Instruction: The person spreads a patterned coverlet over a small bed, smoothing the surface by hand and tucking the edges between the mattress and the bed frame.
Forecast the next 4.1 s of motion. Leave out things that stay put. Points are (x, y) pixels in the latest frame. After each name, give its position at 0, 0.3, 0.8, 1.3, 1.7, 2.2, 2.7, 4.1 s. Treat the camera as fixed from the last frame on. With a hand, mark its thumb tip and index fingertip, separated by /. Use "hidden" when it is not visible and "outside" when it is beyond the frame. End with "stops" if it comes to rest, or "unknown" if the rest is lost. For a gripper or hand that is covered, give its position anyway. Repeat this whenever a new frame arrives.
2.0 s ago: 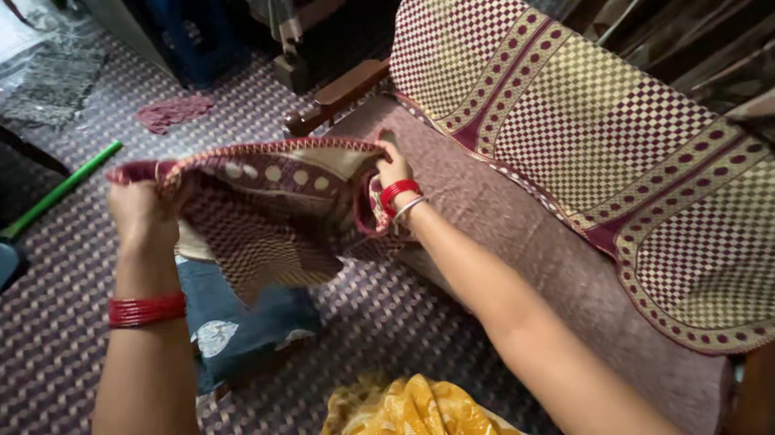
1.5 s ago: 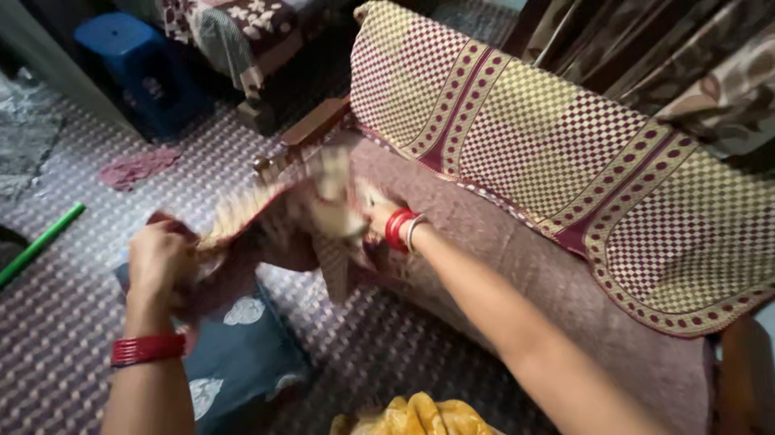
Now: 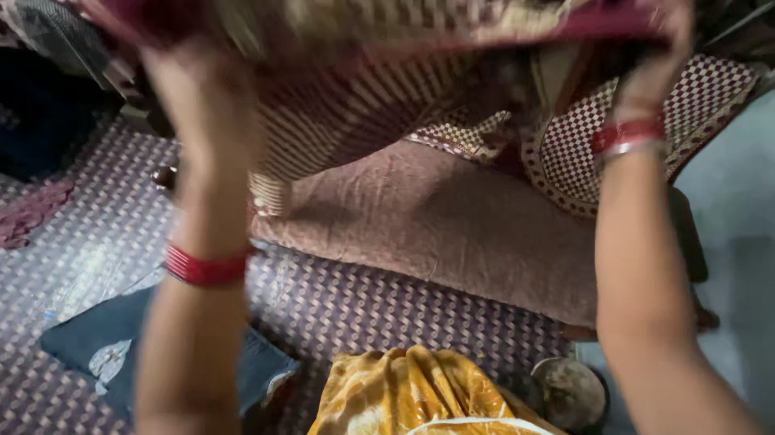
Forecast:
maroon and cream checkered seat coverlet: (375, 73) (421, 189) (441, 198) (435, 174) (422, 174) (417, 198) (434, 207) (303, 181)
left hand: (204, 49)/(178, 31) (363, 236)/(351, 218) (363, 231)/(370, 235) (319, 166)/(310, 147) (476, 214)/(407, 157) (283, 161)/(277, 155) (309, 177)/(305, 177) (150, 244)/(148, 234)
right hand: (661, 16)/(647, 10) (509, 227)/(521, 224) (432, 246)/(424, 239) (398, 189)/(390, 191) (371, 192)/(369, 190) (369, 215)/(375, 216) (329, 157)/(323, 148) (361, 104)/(357, 94)

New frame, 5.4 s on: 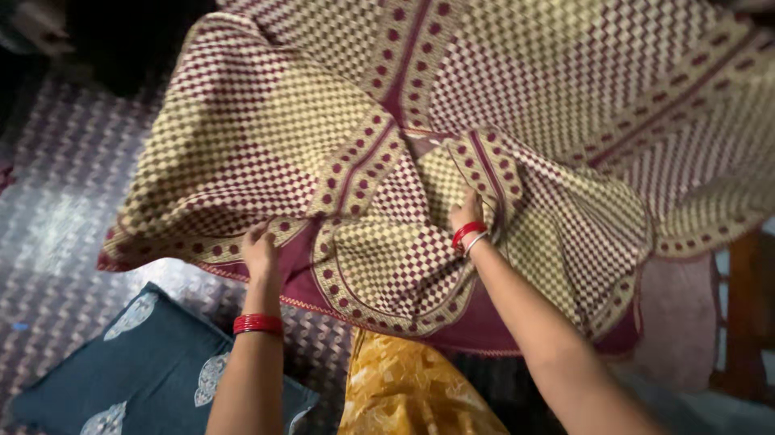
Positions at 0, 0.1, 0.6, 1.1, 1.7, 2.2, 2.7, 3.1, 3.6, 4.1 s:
maroon and cream checkered seat coverlet: (381, 224) (393, 224) (445, 233) (417, 223) (425, 235) (421, 240) (422, 236) (422, 236) (395, 231) (395, 233)
left hand: (271, 234)/(266, 225) (301, 223)/(299, 216) (452, 209)/(459, 199) (453, 236)/(446, 235) (523, 246)/(532, 221) (446, 231)/(450, 218) (349, 242)/(350, 226) (230, 256)/(221, 240) (164, 235)/(114, 233) (117, 241)/(68, 243)
right hand: (456, 205)/(468, 187) (480, 212)/(490, 194) (560, 243)/(601, 231) (588, 250)/(606, 223) (583, 225)/(604, 216) (686, 254)/(696, 258) (599, 235)/(630, 222) (421, 226)/(422, 207) (272, 219)/(265, 198) (263, 210)/(256, 187)

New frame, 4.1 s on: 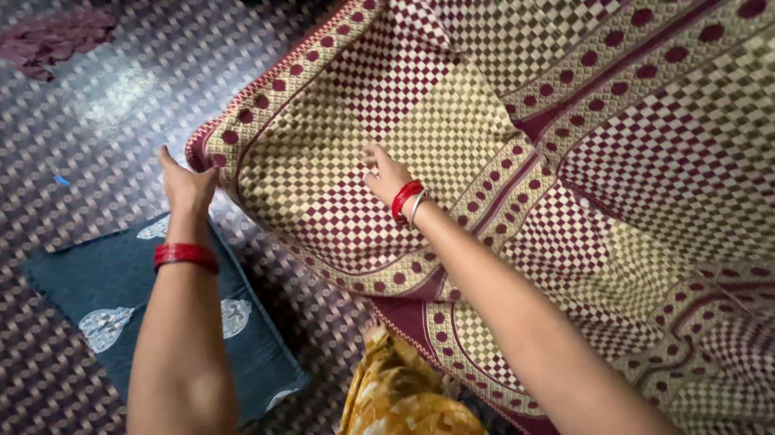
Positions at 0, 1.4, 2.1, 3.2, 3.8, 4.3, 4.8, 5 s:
maroon and cream checkered seat coverlet: (496, 242) (548, 285) (565, 271) (565, 267) (605, 287) (563, 242) (543, 234) (513, 219)
mauve seat cushion sheet: outside outside outside outside outside outside (691, 432) outside
left hand: (210, 162)/(161, 149) (539, 240)/(561, 197) (645, 314)/(686, 290) (673, 378)/(661, 358) (711, 387)/(706, 370) (693, 389)/(686, 358) (698, 348)/(709, 343) (736, 395)/(762, 401)
right hand: (370, 176)/(368, 147) (620, 298)/(650, 276) (674, 413)/(703, 408) (640, 398)/(644, 384) outside (640, 421)/(636, 402) outside outside

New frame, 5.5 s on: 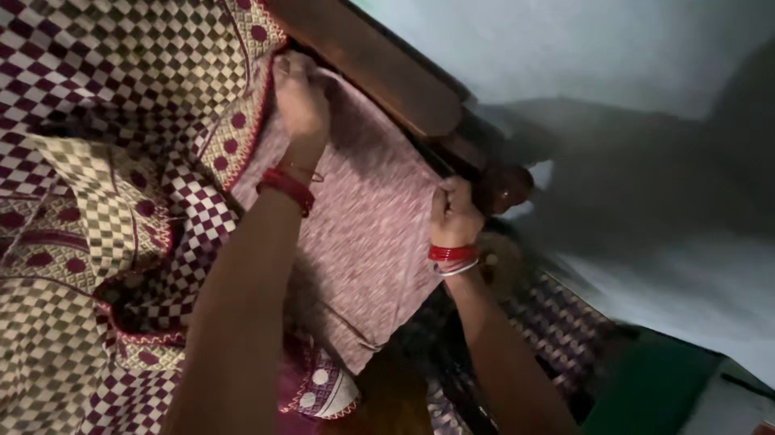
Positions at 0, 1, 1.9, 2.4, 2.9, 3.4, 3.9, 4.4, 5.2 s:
maroon and cream checkered seat coverlet: (109, 314) (109, 314) (109, 314) (109, 314) (109, 314) (109, 314) (109, 314) (109, 314) outside
maroon and cream checkered backrest cover: (109, 85) outside outside outside outside outside outside outside outside
mauve seat cushion sheet: (363, 217) (316, 138) stops
left hand: (316, 77)/(307, 61) (202, 251)/(109, 246) outside unknown
right hand: (442, 188)/(445, 186) (276, 142)/(282, 129) unknown

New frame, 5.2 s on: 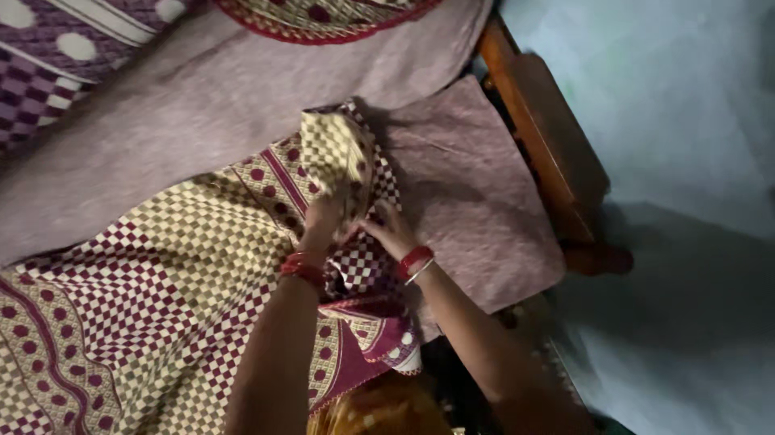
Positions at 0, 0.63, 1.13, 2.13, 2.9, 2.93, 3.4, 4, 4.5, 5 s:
maroon and cream checkered seat coverlet: (200, 296) (235, 275) (249, 273) (268, 290) (269, 289) (269, 289) (284, 272) (253, 318) stops
left hand: (349, 185)/(325, 182) (442, 113)/(434, 75) (370, 259)/(366, 221) (231, 193)/(203, 168) (192, 187)/(181, 170) (189, 185)/(178, 165) (218, 158)/(211, 136) (277, 283)/(257, 251) (240, 382)/(204, 369) outside
right hand: (365, 229)/(377, 199) (446, 246)/(460, 231) (496, 237)/(504, 231) (400, 92)/(422, 59) (408, 107)/(421, 89) (417, 99)/(431, 82) (442, 68)/(449, 49) (378, 267)/(387, 241) (376, 293)/(381, 259) (229, 415)/(200, 387)

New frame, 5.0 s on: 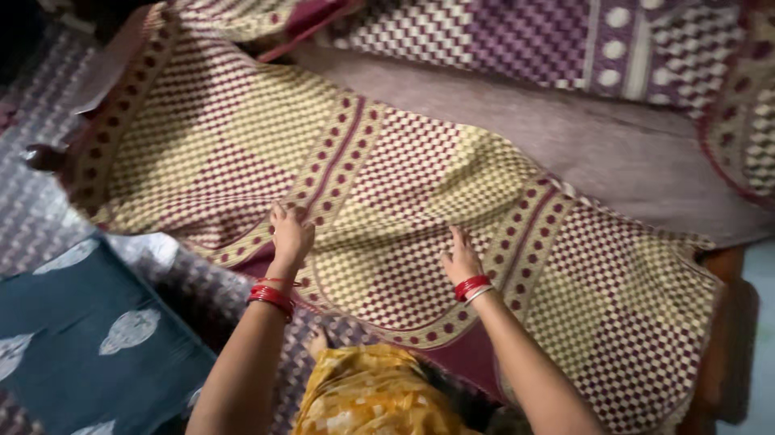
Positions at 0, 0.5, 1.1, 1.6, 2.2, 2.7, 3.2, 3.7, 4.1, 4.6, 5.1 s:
maroon and cream checkered seat coverlet: (394, 224) (394, 224) (300, 219) (307, 208) (294, 204) (243, 205) (236, 196) (224, 188) (244, 194) (306, 200) (341, 215)
left hand: (308, 221)/(306, 210) (182, 259)/(177, 246) (110, 240)/(83, 237) (153, 249)/(146, 241) (115, 246)/(94, 252) (59, 219)/(48, 210) (62, 227)/(53, 219) (47, 214)/(46, 211) (65, 215)/(59, 214) (129, 245)/(140, 251) (188, 288)/(187, 295)
right hand: (443, 251)/(454, 224) (345, 228)/(351, 199) (234, 168)/(230, 141) (233, 171)/(229, 140) (231, 171)/(221, 140) (194, 91)/(178, 50) (177, 97)/(197, 101) (200, 67)/(191, 62) (210, 107)/(210, 63) (230, 148)/(237, 119) (329, 262)/(347, 236)

